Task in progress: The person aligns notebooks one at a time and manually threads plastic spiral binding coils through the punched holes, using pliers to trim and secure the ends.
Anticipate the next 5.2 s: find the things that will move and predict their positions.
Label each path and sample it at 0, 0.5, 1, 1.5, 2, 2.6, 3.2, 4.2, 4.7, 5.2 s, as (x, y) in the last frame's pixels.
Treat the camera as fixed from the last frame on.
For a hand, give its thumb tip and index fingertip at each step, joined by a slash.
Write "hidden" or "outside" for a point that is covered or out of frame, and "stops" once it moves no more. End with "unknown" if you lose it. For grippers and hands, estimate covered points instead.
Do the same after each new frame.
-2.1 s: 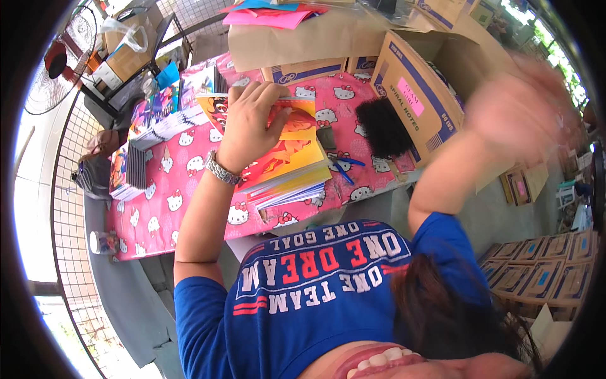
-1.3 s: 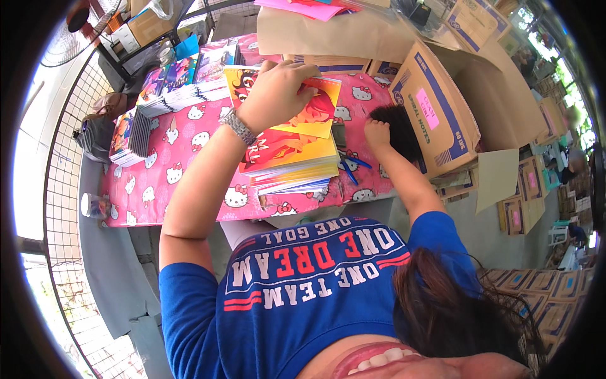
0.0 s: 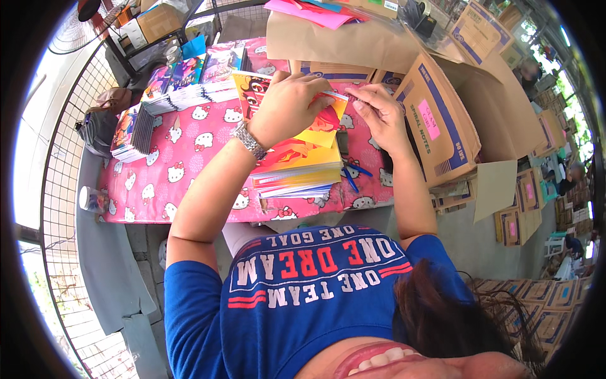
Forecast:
red and yellow Glam Girl notebook: (289, 109) (291, 108) (291, 110) (290, 119) (281, 121) (291, 115) (291, 118) (299, 116) (305, 121) (306, 120)
black spiral coil: (377, 109) (376, 111) (374, 126) (374, 135) (371, 136) (398, 134) (380, 144) (364, 120) (369, 128) (349, 116)
dark green rubber pad: (342, 142) (342, 142) (342, 142) (345, 140) (347, 138) (354, 103) (358, 105) (333, 90) (326, 98) (298, 93)
left hand: (330, 101)/(327, 91) (331, 101)/(327, 92) (330, 103)/(328, 93) (333, 115)/(340, 103) (334, 122)/(332, 110) (326, 120)/(317, 95) (325, 126)/(311, 100) (311, 120)/(290, 93) (313, 127)/(291, 99) (288, 118)/(278, 94)
right hand: (357, 103)/(351, 90) (359, 106)/(361, 94) (359, 116)/(354, 105) (362, 107)/(353, 95) (328, 139)/(342, 133) (373, 107)/(334, 88) (402, 104)/(347, 87) (366, 94)/(317, 81) (364, 96)/(315, 84) (320, 96)/(290, 87)

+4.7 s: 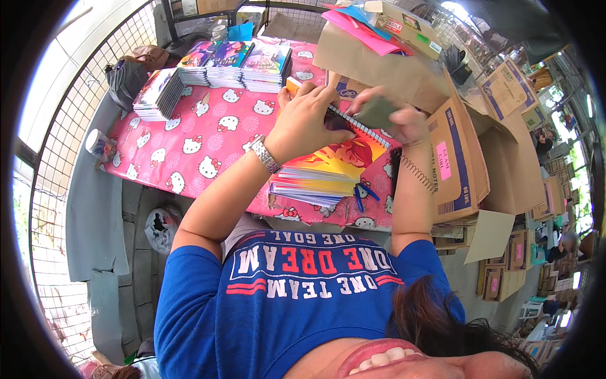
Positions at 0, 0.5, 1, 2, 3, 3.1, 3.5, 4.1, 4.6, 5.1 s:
red and yellow Glam Girl notebook: (337, 131) (336, 131) (339, 135) (341, 116) (342, 115) (342, 115) (332, 117) (239, 145) stops
red and yellow Glam Girl notebook: (317, 152) (317, 152) (317, 152) (317, 152) (317, 152) (317, 152) (317, 152) (317, 152) (318, 144) (332, 120)
black spiral coil: (396, 152) (380, 136) (365, 123) (349, 94) (351, 97) (351, 97) (339, 95) (207, 159) hidden hidden
dark green rubber pad: (376, 113) (350, 102) (354, 87) (368, 160) stops
blue-handled pliers: (363, 192) (363, 192) (363, 192) (359, 194) (325, 136) (324, 136) (317, 141) (360, 195) stops
left hand: (346, 138)/(333, 106) (325, 123)/(322, 99) (313, 118)/(305, 99) (312, 100)/(305, 94) (310, 112)/(305, 106) (310, 113)/(306, 106) (283, 111)/(285, 102) (203, 142)/(199, 136) (333, 122)/(328, 121) (344, 110)/(347, 104)
right hand: (401, 122)/(361, 100) (361, 111)/(335, 95) (388, 84)/(341, 74) (353, 197)/(368, 181) (321, 154)/(335, 117) (320, 153)/(334, 117) (326, 154)/(324, 127) (369, 176)/(376, 172) (391, 166)/(393, 165) (391, 164)/(393, 162)

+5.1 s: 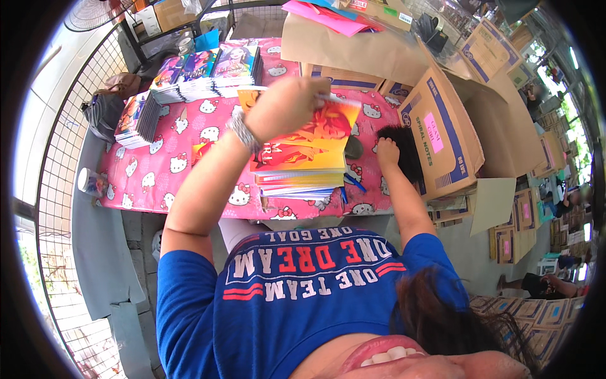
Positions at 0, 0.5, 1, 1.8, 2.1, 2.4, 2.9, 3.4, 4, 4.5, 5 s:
red and yellow Glam Girl notebook: (301, 116) (303, 117) (304, 119) (301, 121) (297, 124) (300, 122) (301, 122) (309, 119) (311, 121) (312, 126) (319, 132)
black spiral coil: hidden (385, 110) (383, 121) (385, 133) (377, 134) (381, 149) (401, 147) (384, 142) (384, 143) (374, 129) (372, 131)
dark green rubber pad: (353, 148) (353, 148) (353, 148) (353, 148) (353, 148) (355, 150) (374, 104) (371, 113) (369, 105) (334, 99) (354, 96)
left hand: (317, 101)/(318, 95) (326, 104)/(327, 95) (333, 110)/(326, 100) (342, 118)/(355, 104) (349, 125)/(352, 110) (350, 129)/(351, 118) (337, 130)/(328, 107) (339, 133)/(330, 112) (345, 132)/(328, 104) (317, 121)/(303, 95) (325, 122)/(309, 96)
right hand: (380, 144)/(382, 142) (384, 106)/(377, 99) (374, 121)/(372, 108) (377, 120)/(377, 106) (366, 121)/(362, 107) (346, 140)/(350, 131) (370, 107)/(348, 103) (375, 111)/(349, 110) (360, 99)/(338, 105) (338, 94)/(323, 97) (347, 93)/(330, 98)

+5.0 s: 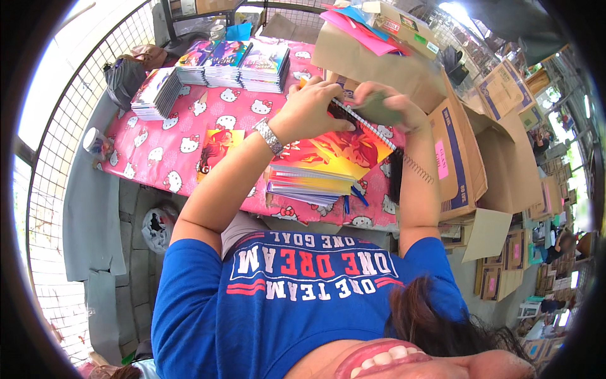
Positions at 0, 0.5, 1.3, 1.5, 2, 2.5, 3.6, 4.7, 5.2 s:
red and yellow Glam Girl notebook: (343, 135) (353, 139) (355, 132) (350, 115) (344, 108) (343, 111) (339, 118) (225, 141) (225, 141)
red and yellow Glam Girl notebook: (311, 153) (311, 153) (311, 153) (311, 153) (311, 153) (311, 153) (311, 153) (314, 144) (325, 113)
black spiral coil: (390, 145) (383, 138) (368, 110) (353, 88) (355, 83) (350, 86) (351, 98) hidden hidden
dark green rubber pad: (379, 110) (374, 100) hidden hidden hidden (365, 158) stops
blue-handled pliers: (353, 196) (353, 196) (353, 196) (353, 196) (351, 202) (386, 162) (326, 138) (357, 199) (357, 199)
left hand: (348, 129)/(337, 101) (328, 113)/(325, 93) (329, 101)/(320, 87) (324, 94)/(312, 90) (320, 93)/(312, 80) (317, 94)/(309, 87) (300, 101)/(301, 90) (323, 116)/(324, 116) (332, 102)/(339, 98)
right hand: (374, 105)/(357, 107) (374, 90)/(347, 97) (349, 107)/(344, 112) (354, 153)/(360, 142) (349, 206)/(363, 189) (374, 172)/(393, 146) (334, 154)/(328, 126) (402, 166)/(407, 165) (409, 129)/(404, 121)

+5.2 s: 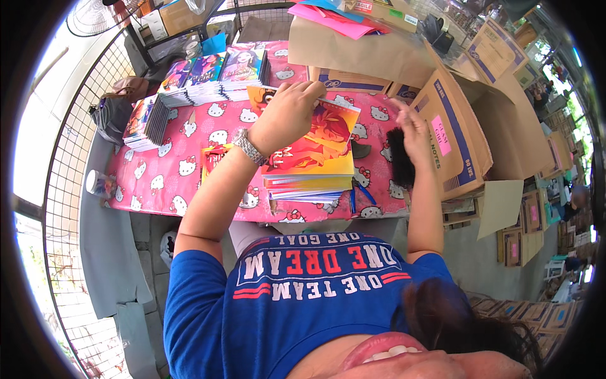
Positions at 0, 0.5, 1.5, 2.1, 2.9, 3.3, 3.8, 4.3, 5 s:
red and yellow Glam Girl notebook: (307, 116) (313, 112) (306, 106) (326, 114) (330, 115) (320, 117) (326, 120) (331, 120) (332, 125)
black spiral coil: (398, 116) (390, 125) (389, 161) (412, 149) (406, 147) (394, 153) (388, 142) (384, 138) (376, 136)
dark green rubber pad: (360, 150) (360, 150) (360, 150) (388, 109) (385, 112) (364, 110) (380, 109) (370, 99) (351, 96)
left hand: (313, 102)/(319, 96) (346, 107)/(337, 93) (349, 122)/(355, 108) (345, 120)/(347, 103) (346, 122)/(340, 99) (324, 116)/(321, 94) (325, 119)/(316, 96) stops
right hand: (401, 112)/(394, 105) (381, 115)/(377, 104) (381, 101)/(367, 108) (408, 112)/(377, 85) (399, 110)/(375, 95) (381, 118)/(361, 103) (378, 115)/(354, 98) (382, 95)/(353, 87) (361, 101)/(337, 91)

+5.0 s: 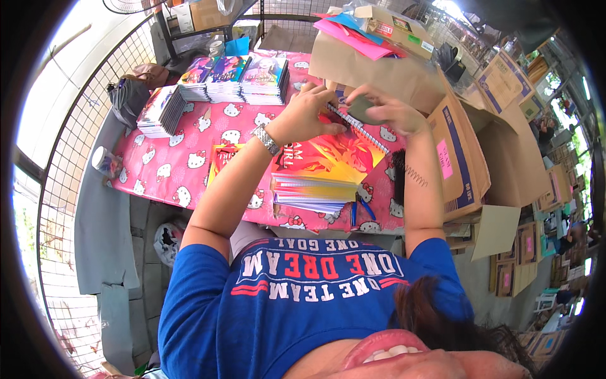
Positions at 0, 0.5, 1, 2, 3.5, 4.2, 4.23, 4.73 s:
red and yellow Glam Girl notebook: (345, 135) (351, 137) (346, 138) (332, 107) (233, 157) stops
red and yellow Glam Girl notebook: (314, 157) (314, 157) (314, 157) (314, 157) (318, 152) (321, 128) stops
black spiral coil: (384, 150) (376, 134) (363, 129) (344, 89) hidden hidden hidden hidden
black spiral coil: hidden hidden hidden hidden hidden (402, 134) (400, 132) (389, 142)
dark green rubber pad: (365, 110) (364, 100) (340, 103) hidden (367, 163) stops
blue-handled pliers: (360, 207) (360, 207) (360, 207) (343, 143) (355, 201) stops
left hand: (340, 131)/(334, 107) (322, 117)/(324, 99) (320, 113)/(318, 102) (312, 102)/(308, 98) (324, 122)/(326, 116) (332, 122)/(341, 115) (333, 123)/(341, 116) (345, 130)/(346, 119)
right hand: (375, 114)/(353, 104) (368, 101)/(343, 96) (350, 108)/(336, 102) (339, 153)/(352, 124) (396, 168)/(399, 166) (399, 135)/(394, 128) (395, 131)/(389, 123) (375, 139)/(373, 128)

